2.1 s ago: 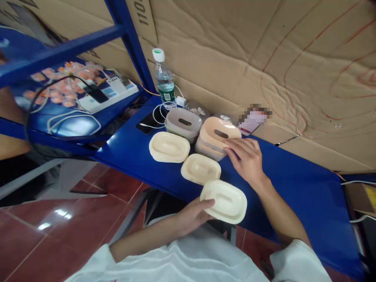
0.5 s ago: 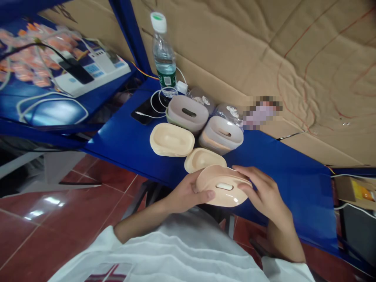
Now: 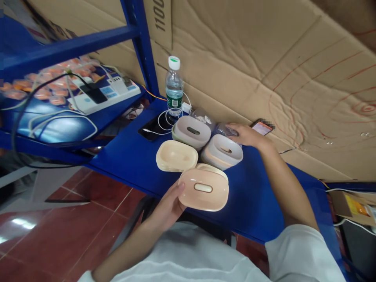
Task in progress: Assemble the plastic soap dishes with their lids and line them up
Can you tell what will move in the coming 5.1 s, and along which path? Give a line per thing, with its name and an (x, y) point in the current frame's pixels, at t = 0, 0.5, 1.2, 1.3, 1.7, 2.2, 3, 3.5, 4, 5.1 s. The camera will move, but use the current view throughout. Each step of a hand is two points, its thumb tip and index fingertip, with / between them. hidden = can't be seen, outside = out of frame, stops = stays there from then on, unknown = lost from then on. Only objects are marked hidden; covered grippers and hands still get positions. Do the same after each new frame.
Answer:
cream soap dish base: (203, 189) (206, 179) hidden hidden hidden hidden hidden hidden hidden hidden
peach slotted soap dish tray: (203, 189) (206, 180) (235, 188) (236, 191) (246, 205) (274, 188) (280, 171) stops
clear lid with sticker: (226, 131) (232, 129) (233, 186) (233, 188) (245, 203) (274, 186) (281, 169) stops
cream soap dish base: (209, 167) (209, 167) (209, 167) (209, 167) (209, 167) (209, 167) (212, 180) (203, 196) (200, 197) (190, 194)
gray slotted soap dish tray: (226, 150) (226, 150) (226, 150) (226, 150) (226, 150) (226, 150) (226, 150) (226, 149) (216, 175) (191, 193)
left hand: (183, 180)/(192, 174) (189, 173)/(194, 166) (213, 174)/(226, 174) (213, 178)/(224, 174) (224, 191)/(233, 181) (216, 201)/(218, 199) (184, 198)/(193, 200) (186, 180)/(203, 177) (189, 169)/(209, 170) (167, 185)/(185, 180)
right hand: (226, 137)/(222, 127) (235, 130)/(231, 121) (234, 205)/(233, 200) (236, 207)/(232, 205) (237, 213)/(242, 213) (267, 196)/(277, 185) (222, 194)/(218, 188) (228, 178)/(229, 156) (229, 194)/(222, 186) (223, 137)/(223, 125)

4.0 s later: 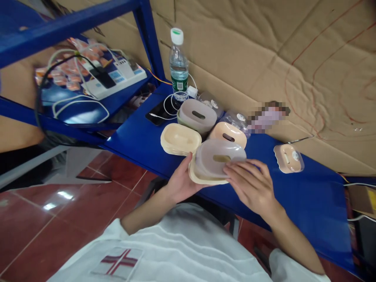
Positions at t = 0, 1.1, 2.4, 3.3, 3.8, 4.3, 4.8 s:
cream soap dish base: (203, 178) (186, 177) hidden hidden hidden hidden hidden
gray slotted soap dish tray: (220, 159) (194, 175) (230, 193) (229, 193) (230, 187) stops
clear lid with sticker: (237, 121) (236, 119) (232, 193) (231, 194) (232, 186) stops
left hand: (192, 150)/(212, 154) (171, 166)/(189, 162) (218, 182)/(234, 171) (215, 183)/(236, 174) (219, 174)/(236, 166) (221, 170)/(233, 163) (224, 173)/(231, 165)
right hand: (232, 177)/(224, 167) (230, 122)/(231, 110) (224, 213)/(227, 199) (225, 211)/(228, 202) (224, 206)/(227, 197) (223, 200)/(228, 187) (226, 200)/(232, 186)

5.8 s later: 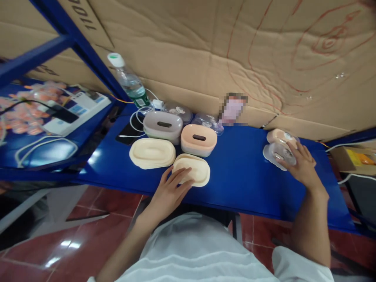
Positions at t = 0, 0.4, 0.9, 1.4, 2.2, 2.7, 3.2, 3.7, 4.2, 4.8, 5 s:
gray slotted soap dish tray: (266, 155) (280, 157) stops
clear lid with sticker: (268, 154) (282, 156) stops
cream soap dish base: (192, 169) (205, 174) (179, 166) (181, 178) (169, 164) (177, 162) (183, 162) hidden hidden hidden hidden
peach slotted soap dish tray: (199, 137) (199, 137) (197, 137) (185, 158) (163, 163) (173, 163) (179, 162) (162, 162) (158, 167) (233, 164) (243, 152)
clear lid with sticker: (208, 123) (208, 123) (208, 123) (208, 123) (208, 123) (204, 124) (200, 122) (162, 160) (162, 164) (236, 161) (244, 150)
left hand: (187, 186)/(194, 182) (196, 195)/(199, 188) (153, 170)/(162, 157) (155, 168)/(174, 158) (140, 166)/(154, 153) (150, 164)/(160, 152) (157, 161)/(168, 151) (144, 160)/(167, 150) (142, 162)/(167, 153) (188, 179)/(199, 172) (180, 183)/(187, 176)

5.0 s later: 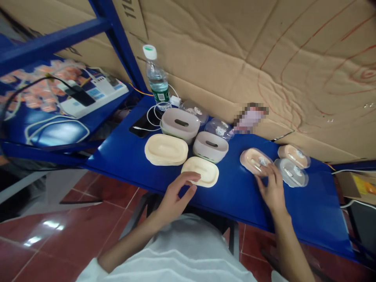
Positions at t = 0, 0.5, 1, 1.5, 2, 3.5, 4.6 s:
peach slotted soap dish tray: (256, 162) (263, 145) stops
clear lid with sticker: (258, 161) (265, 143) stops
cream soap dish base: (200, 171) (202, 171) (204, 178) (197, 179) (193, 182) hidden hidden
gray slotted soap dish tray: (211, 144) (211, 144) (211, 144) (209, 145) (200, 163) (211, 173) (216, 181)
clear lid with sticker: (219, 128) (219, 128) (219, 128) (219, 128) (219, 128) (212, 170) (217, 178)
left hand: (195, 185)/(201, 179) (192, 185)/(197, 178) (189, 190)/(181, 163) (179, 174)/(187, 163) (175, 161)/(189, 155) (189, 162)/(201, 159) (196, 166)/(206, 164)
right hand: (258, 175)/(263, 164) (226, 176)/(223, 164) (213, 198)/(205, 195) (212, 153)/(209, 146) (210, 180)/(198, 175) (217, 189)/(208, 183) (220, 198)/(221, 191)

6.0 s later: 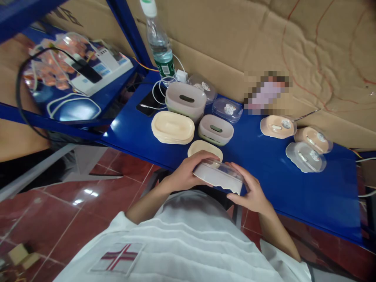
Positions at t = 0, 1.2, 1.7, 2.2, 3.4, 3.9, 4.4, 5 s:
gray slotted soap dish tray: (218, 179) (274, 148) stops
clear lid with sticker: (220, 170) (277, 146) stops
cream soap dish base: (204, 151) (211, 158) (196, 159) (209, 154) (204, 154) hidden hidden hidden
gray slotted soap dish tray: (216, 128) (216, 128) (212, 129) (211, 156) (206, 154) (210, 159) (221, 166) (289, 138)
clear lid with sticker: (227, 110) (227, 110) (227, 110) (227, 110) (215, 138) (212, 158) (223, 166) (291, 136)
left hand: (215, 186)/(218, 159) (202, 171)/(206, 164) (189, 158)/(194, 151) (192, 146)/(207, 149) (189, 144)/(201, 145) (195, 148)/(208, 149) (208, 158)/(217, 152) (203, 155)/(205, 153)
right hand: (227, 193)/(231, 164) (224, 172)/(214, 167) (220, 146)/(218, 128) (225, 171)/(214, 165) (220, 154)/(216, 132) (215, 177)/(213, 160) (225, 181)/(226, 172) (282, 149)/(299, 133)

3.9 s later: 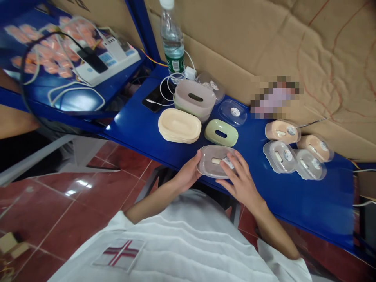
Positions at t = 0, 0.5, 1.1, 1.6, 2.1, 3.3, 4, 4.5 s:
gray slotted soap dish tray: (216, 161) (227, 169) (294, 146) (301, 143) stops
clear lid with sticker: (218, 161) (229, 169) (297, 143) (304, 142) stops
green slotted soap dish tray: (221, 133) (221, 133) (221, 133) (221, 133) (221, 133) (197, 158) (194, 162) (230, 159)
cream soap dish base: hidden hidden hidden hidden hidden hidden (235, 151) (216, 168)
left hand: (201, 149)/(214, 150) (215, 160)/(223, 154) (210, 157)/(210, 154) (215, 155)/(220, 144) (215, 159)/(222, 148) (173, 155)/(187, 152) (170, 156)/(184, 152) (212, 162)/(207, 144)
right hand: (219, 179)/(220, 162) (228, 184)/(232, 175) (286, 156)/(305, 141) (275, 168)/(275, 160) (286, 166)/(285, 162) (201, 145)/(191, 135) (233, 169)/(230, 165) (231, 180)/(230, 169)

